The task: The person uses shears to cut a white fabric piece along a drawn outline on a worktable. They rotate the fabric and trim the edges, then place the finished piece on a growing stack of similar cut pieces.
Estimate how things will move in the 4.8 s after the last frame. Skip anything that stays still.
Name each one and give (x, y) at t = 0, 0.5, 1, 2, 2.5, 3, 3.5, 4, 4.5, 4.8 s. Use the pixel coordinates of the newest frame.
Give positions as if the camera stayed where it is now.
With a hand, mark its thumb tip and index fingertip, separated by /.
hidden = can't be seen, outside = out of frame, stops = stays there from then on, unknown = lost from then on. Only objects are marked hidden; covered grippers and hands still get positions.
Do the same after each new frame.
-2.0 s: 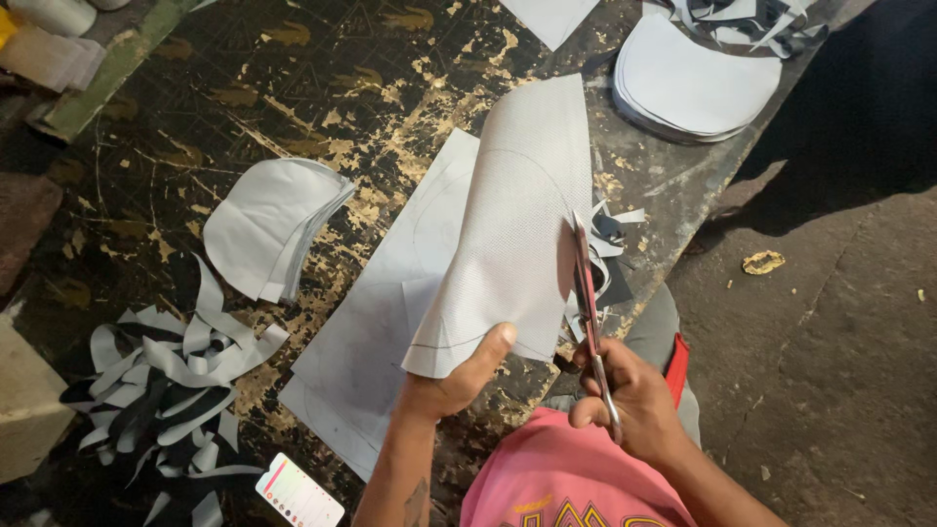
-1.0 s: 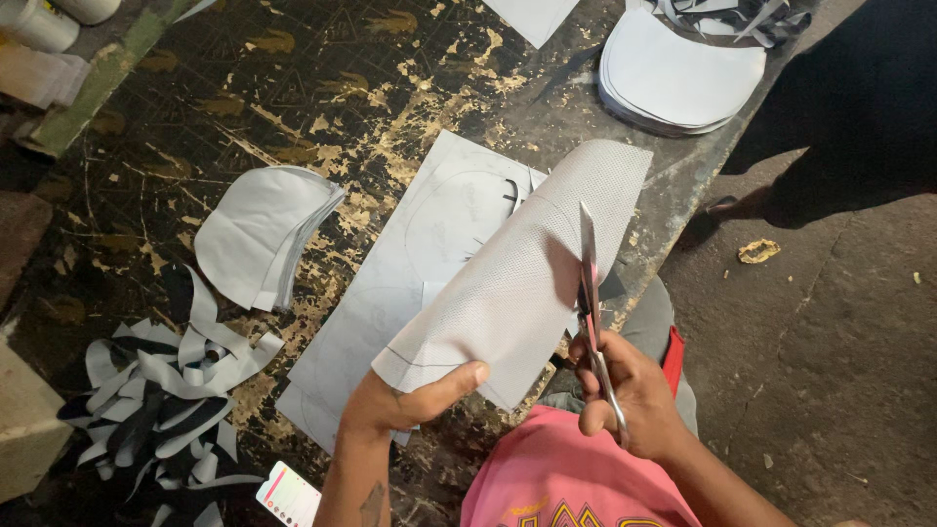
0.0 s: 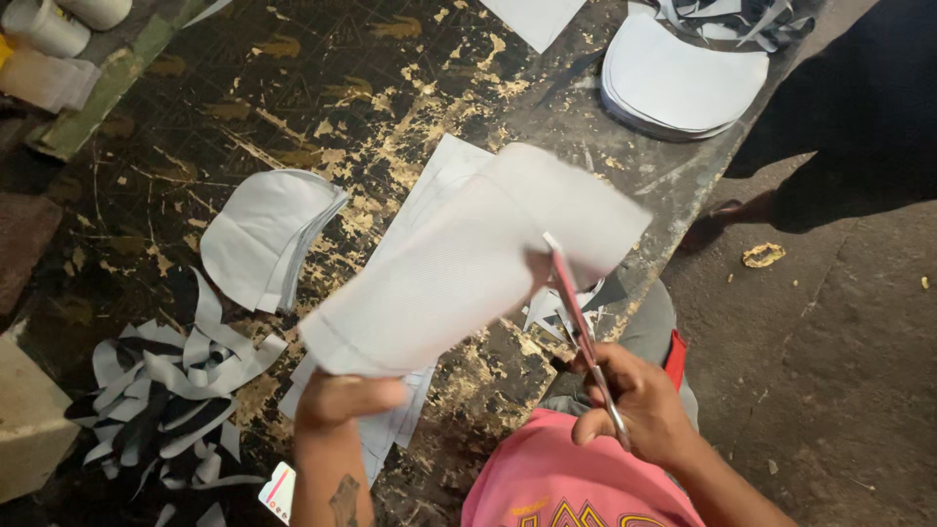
large metal shears: (584, 340) (596, 351) (596, 342) (581, 345) (581, 346) (577, 343) (579, 351) (585, 373) (606, 346) (577, 328)
white fabric piece with drawn outline: (461, 266) (476, 274) (473, 256) (445, 279) (464, 294) (454, 289) (433, 308) (451, 344) (489, 317) (467, 342)
left hand: (391, 390)/(399, 301) (430, 346)/(432, 305) (428, 343)/(423, 296) (406, 352)/(410, 298) (419, 369)/(416, 317) (403, 364)/(405, 318) (384, 399)/(380, 312) (407, 376)/(401, 314) (460, 403)/(430, 338) (461, 441)/(414, 368)
right hand: (569, 434)/(577, 370) (606, 449)/(576, 366) (597, 446)/(574, 365) (587, 451)/(565, 375) (595, 451)/(563, 367) (566, 439)/(567, 376) (567, 444)/(569, 379) (596, 466)/(582, 394) (660, 431)/(583, 354) (649, 400)/(570, 347)

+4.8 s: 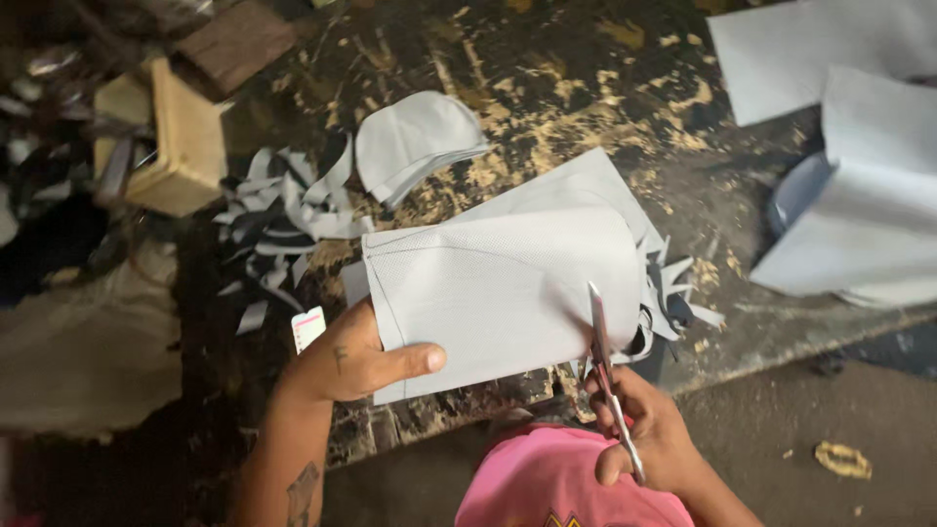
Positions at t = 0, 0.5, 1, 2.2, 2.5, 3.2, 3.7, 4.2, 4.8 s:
large metal shears: (605, 378) (584, 368) (587, 365) (577, 379) (574, 384) (574, 398) (570, 395) (567, 395) (557, 377)
white fabric piece with drawn outline: (495, 300) (461, 313) (457, 313) (484, 337) (476, 350) (503, 388) (498, 386) (494, 399) (515, 414)
left hand: (434, 356)/(448, 291) (400, 371)/(406, 292) (390, 368)/(406, 294) (431, 341)/(444, 297) (423, 348)/(432, 305) (475, 365)/(497, 265) (476, 367)/(498, 266) (473, 373)/(501, 279) (496, 374)/(538, 301)
right hand: (614, 479)/(589, 391) (590, 463)/(579, 389) (597, 460)/(596, 395) (602, 474)/(578, 401) (586, 473)/(584, 407) (597, 508)/(569, 414) (603, 493)/(566, 414) (600, 493)/(571, 417) (589, 478)/(545, 392)

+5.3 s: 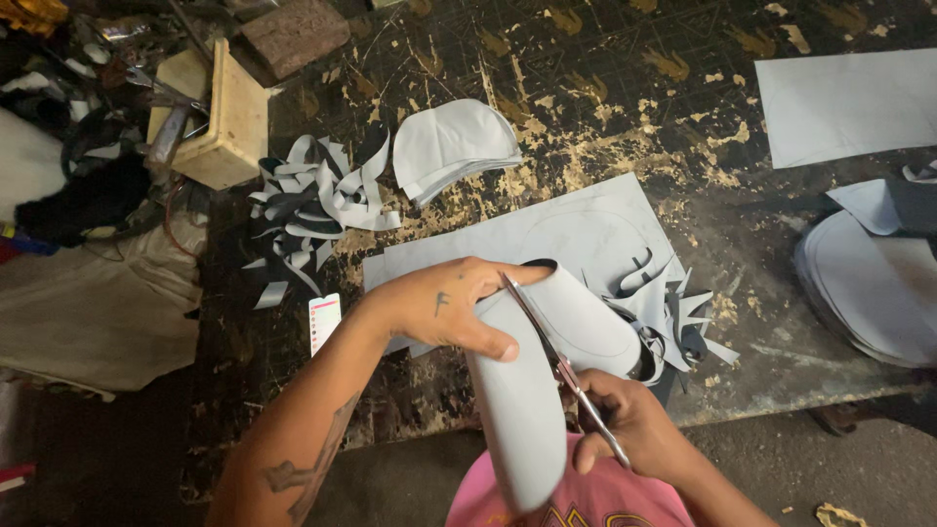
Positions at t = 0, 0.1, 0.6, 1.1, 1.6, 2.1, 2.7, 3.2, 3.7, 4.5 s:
large metal shears: (565, 372) (576, 365) (633, 367) (620, 376) (636, 386) (626, 375) (625, 373) (622, 367) (641, 374) (638, 372)
white fabric piece with drawn outline: (520, 403) (516, 361) (522, 306) (539, 317) (534, 259) (531, 284) (532, 282) (529, 281) (530, 285) (538, 298)
left hand: (504, 355)/(544, 272) (502, 325)/(537, 264) (485, 355)/(480, 338) (536, 346)/(540, 342) (574, 301)/(580, 315) (571, 319)/(575, 314) (572, 318)/(579, 317) (569, 316)/(573, 313) (513, 306)/(515, 301) (527, 336)/(529, 346)
right hand: (575, 465)/(566, 401) (579, 452)/(573, 396) (614, 435)/(622, 400) (612, 436)/(621, 407) (633, 461)/(616, 393) (618, 457)/(609, 382) (626, 461)/(606, 390) (609, 451)/(608, 397) (630, 462)/(624, 398) (616, 453)/(621, 392)

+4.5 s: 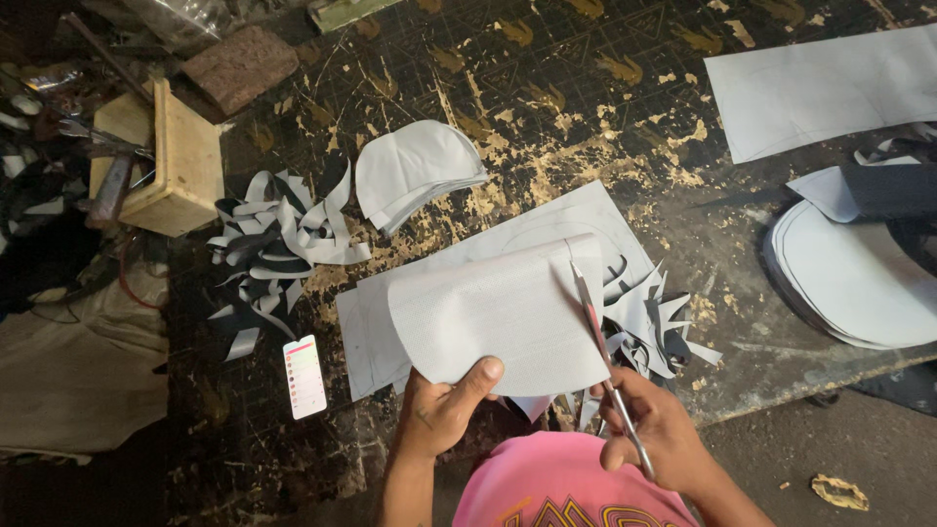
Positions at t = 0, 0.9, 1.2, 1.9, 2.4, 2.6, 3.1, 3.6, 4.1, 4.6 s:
white fabric piece with drawn outline: (498, 319) (514, 324) (515, 343) (523, 340) (524, 343) (525, 345) (519, 350) (528, 402) (529, 406) (536, 401)
left hand: (490, 362)/(496, 369) (490, 385)/(491, 372) (485, 389)/(488, 359) (496, 408)/(493, 368) (505, 414)/(503, 378) (507, 418)/(506, 380) (507, 446)/(509, 405) (503, 466)/(505, 429) (506, 470)/(509, 438) (514, 467)/(517, 440)
right hand: (596, 462)/(596, 396) (603, 451)/(598, 398) (610, 472)/(605, 405) (607, 472)/(597, 384) (595, 458)/(601, 391) (593, 457)/(601, 396) (593, 463)/(595, 406) (599, 503)/(587, 402) (592, 500)/(583, 409) (582, 483)/(579, 413)

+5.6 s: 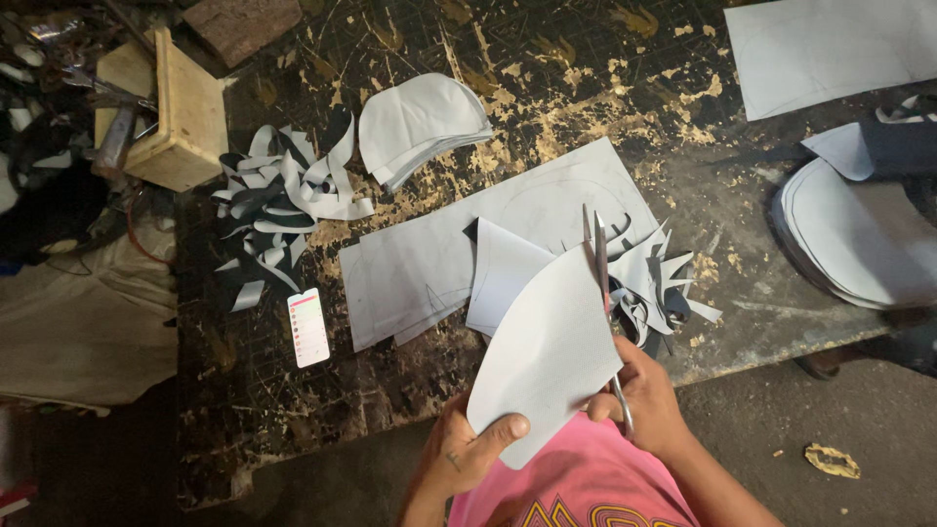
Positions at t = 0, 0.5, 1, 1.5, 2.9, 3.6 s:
large metal shears: (608, 319) (601, 311) (602, 311) (582, 298) (600, 298) (671, 216)
white fabric piece with drawn outline: (548, 351) (540, 340) (547, 356) (521, 313) (538, 315) (584, 281)
left hand: (522, 418)/(524, 403) (520, 400)/(520, 381) (506, 377)/(523, 344) (482, 285)/(492, 266) (429, 182)/(412, 160) (529, 330)/(531, 326)
right hand: (587, 410)/(582, 351) (573, 390)/(578, 351) (576, 369)/(583, 284) (565, 337)/(578, 312) (574, 327)/(591, 311) (626, 287)/(639, 282)

